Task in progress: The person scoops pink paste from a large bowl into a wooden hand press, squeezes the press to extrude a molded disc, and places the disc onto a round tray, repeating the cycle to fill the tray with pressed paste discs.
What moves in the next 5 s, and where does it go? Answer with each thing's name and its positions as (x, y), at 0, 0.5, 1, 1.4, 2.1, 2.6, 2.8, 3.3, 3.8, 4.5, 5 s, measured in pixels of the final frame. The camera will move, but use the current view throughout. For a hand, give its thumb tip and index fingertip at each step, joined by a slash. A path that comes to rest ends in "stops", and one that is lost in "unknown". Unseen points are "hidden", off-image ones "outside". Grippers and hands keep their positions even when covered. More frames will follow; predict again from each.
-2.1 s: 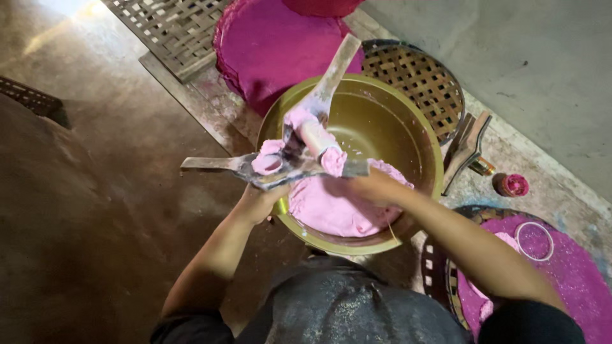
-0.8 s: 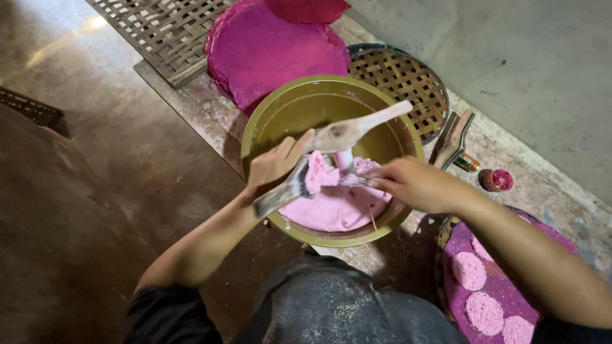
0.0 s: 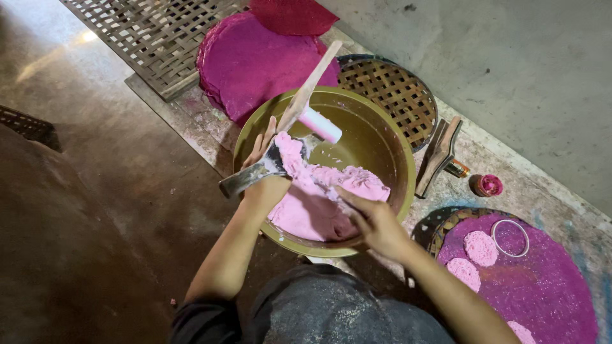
wooden hand press with brass barrel: (285, 145) (293, 152) (286, 162) (301, 169) (262, 142) (242, 122) (276, 146) (443, 279) outside outside outside
flat metal knife: (327, 189) (348, 189) (342, 181) (327, 183) (356, 125) (315, 157) (306, 171) (281, 206) stops
white ring mold: (510, 238) (510, 238) (510, 238) (510, 238) (510, 238) (510, 238) (510, 238) (510, 238) (510, 238) (510, 238) (483, 278)
round woven tray with purple liner: (509, 282) (509, 282) (509, 282) (509, 282) (509, 282) (509, 282) (509, 282) (509, 282) (509, 282) (506, 300) (506, 293)
left hand: (297, 157)/(282, 125) (299, 155)/(284, 126) (294, 176)/(294, 159) (297, 180)/(295, 156) (254, 176)/(263, 161) (257, 158)/(256, 137) (275, 189)/(287, 178) (420, 291)/(427, 273) outside (513, 279)/(510, 273) (530, 310)/(544, 294)
right hand: (353, 214)/(339, 187) (367, 199)/(360, 201) (382, 197)/(373, 183) (346, 206)/(344, 190) (381, 152)/(368, 122) (333, 183)/(321, 161) (330, 167)/(327, 130) (521, 329)/(509, 299) outside outside outside

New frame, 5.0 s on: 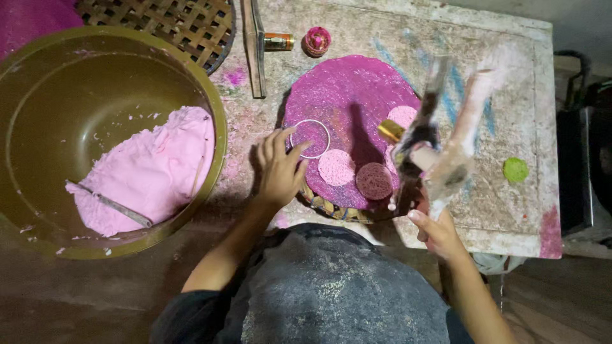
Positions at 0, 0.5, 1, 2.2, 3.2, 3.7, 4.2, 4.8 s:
wooden hand press with brass barrel: (432, 155) (322, 119) (287, 77) (297, 72) (492, 121) (505, 161) (387, 111) (375, 100)
white ring mold: (310, 139) hidden hidden (286, 107) (318, 113) (361, 137) stops
left hand: (307, 161)/(308, 139) (239, 45)/(265, 49) (201, 24)/(216, 23) (224, 4)/(239, 11) (320, 127)/(318, 66) (374, 148)/(385, 97) (310, 32)/(338, 54) (303, 29)/(322, 54)
right hand: (417, 215)/(417, 183) (375, 133)/(358, 160) (320, 86)/(335, 124) (330, 88)/(342, 118) (506, 170)/(470, 146) (520, 215)/(486, 186) (420, 126)/(426, 166) (401, 115)/(413, 130)

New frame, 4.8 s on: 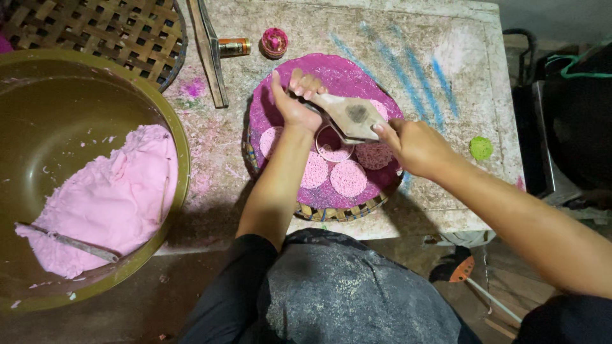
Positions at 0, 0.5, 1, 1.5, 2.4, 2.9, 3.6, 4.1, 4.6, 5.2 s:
wooden hand press with brass barrel: (349, 117) (357, 130) (323, 298) outside outside outside outside outside outside outside
flat metal knife: (71, 243) (71, 243) (71, 243) (71, 243) (71, 243) (71, 243) (71, 243) (71, 243) (71, 243) (21, 215)
left hand: (267, 53)/(290, 77) (277, 75)/(299, 94) (382, 330)/(402, 302) outside outside outside outside/(6, 341) outside outside outside
right hand: (377, 128)/(390, 139) (390, 138)/(395, 149) (413, 318)/(416, 243) outside outside outside outside outside outside outside

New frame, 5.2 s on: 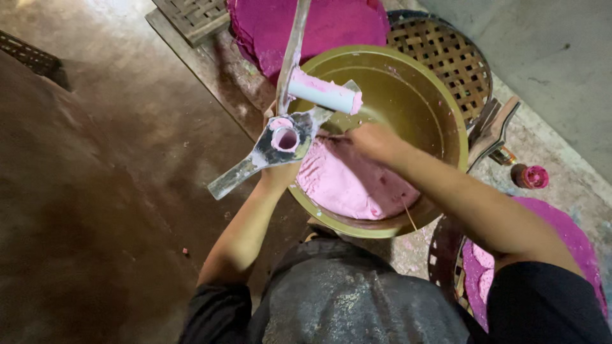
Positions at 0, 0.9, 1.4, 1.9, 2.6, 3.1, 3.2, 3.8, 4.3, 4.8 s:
wooden hand press with brass barrel: (289, 119) (283, 122) (371, 157) (387, 152) (358, 141) (367, 150) (339, 137) (334, 131) (330, 102) (284, 55)
flat metal knife: (337, 138) (376, 197) (391, 167) (402, 170) (404, 169) (382, 175) (398, 160) (399, 156) (379, 156) (348, 173)
left hand: (311, 129)/(302, 115) (310, 143)/(296, 113) (380, 177)/(384, 146) (384, 173)/(386, 140) (360, 155)/(363, 114) (362, 165)/(376, 133) (346, 150)/(358, 134) (343, 149)/(345, 139) (359, 123)/(341, 94) (308, 84)/(300, 72)
right hand: (355, 136)/(352, 135) (390, 211)/(374, 199) (437, 181)/(431, 175) (446, 194)/(440, 182) (456, 200)/(454, 185) (415, 182)/(414, 170) (465, 184)/(457, 175) (428, 185)/(419, 163) (412, 183)/(397, 162) (378, 198)/(362, 170)

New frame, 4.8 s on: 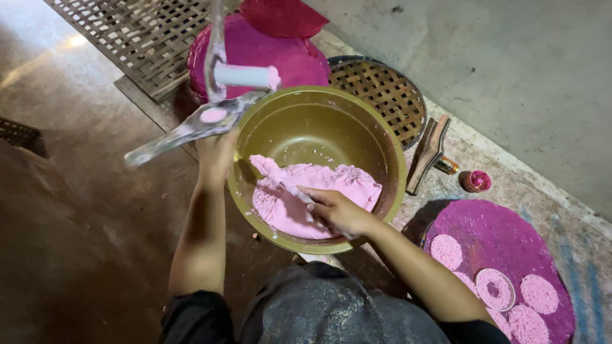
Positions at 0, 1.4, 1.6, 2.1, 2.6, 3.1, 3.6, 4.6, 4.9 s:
wooden hand press with brass barrel: (215, 100) outside outside (602, 274) (599, 291) outside outside outside outside
flat metal knife: (296, 193) (251, 181) stops
white ring mold: (494, 290) (494, 290) (494, 290) (494, 290) (494, 290) (501, 278) (505, 279) (501, 256) (495, 259)
left hand: (238, 120)/(232, 112) outside outside (567, 185)/(581, 192) (548, 226)/(553, 241) (514, 276)/(549, 247) (514, 300)/(557, 263) (468, 273)/(487, 257) (462, 273)/(475, 259)
right hand: (315, 208)/(299, 186) outside outside outside/(592, 338) outside/(597, 327) outside outside outside outside

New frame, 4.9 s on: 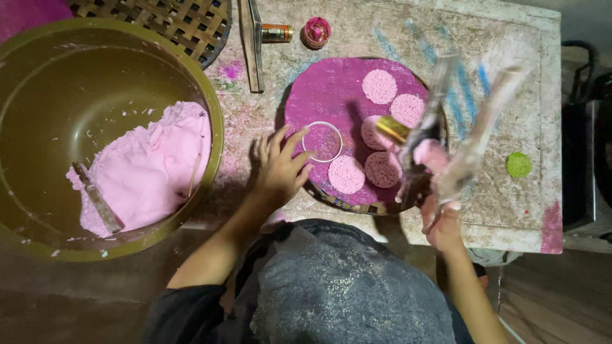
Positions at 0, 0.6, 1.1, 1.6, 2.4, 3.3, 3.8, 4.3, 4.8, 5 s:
wooden hand press with brass barrel: (438, 153) (441, 139) (463, 162) (462, 169) (358, 141) (330, 116) (339, 110) (328, 120) (424, 130) (451, 137)
white ring mold: (322, 141) (347, 119) (347, 119) (332, 141) (317, 145) (317, 145) (317, 145) (317, 145) (323, 146) (330, 132)
round woven tray with purple liner: (363, 135) (372, 125) (378, 139) (370, 139) stops
left hand: (308, 168)/(312, 149) (331, 146)/(304, 143) (324, 170)/(324, 147) (320, 153)/(323, 146) (275, 64)/(299, 71) (256, 43)/(271, 55) (268, 46)/(285, 56) (251, 46)/(284, 55) (320, 172)/(321, 117) (326, 161)/(327, 108)
right hand: (455, 210)/(429, 178) (467, 198)/(432, 156) (489, 223)/(445, 188) (480, 230)/(446, 194) (410, 153)/(393, 174) (358, 135)/(360, 148) (370, 130)/(373, 150) (363, 140)/(356, 139) (452, 175)/(419, 142) (476, 186)/(445, 143)

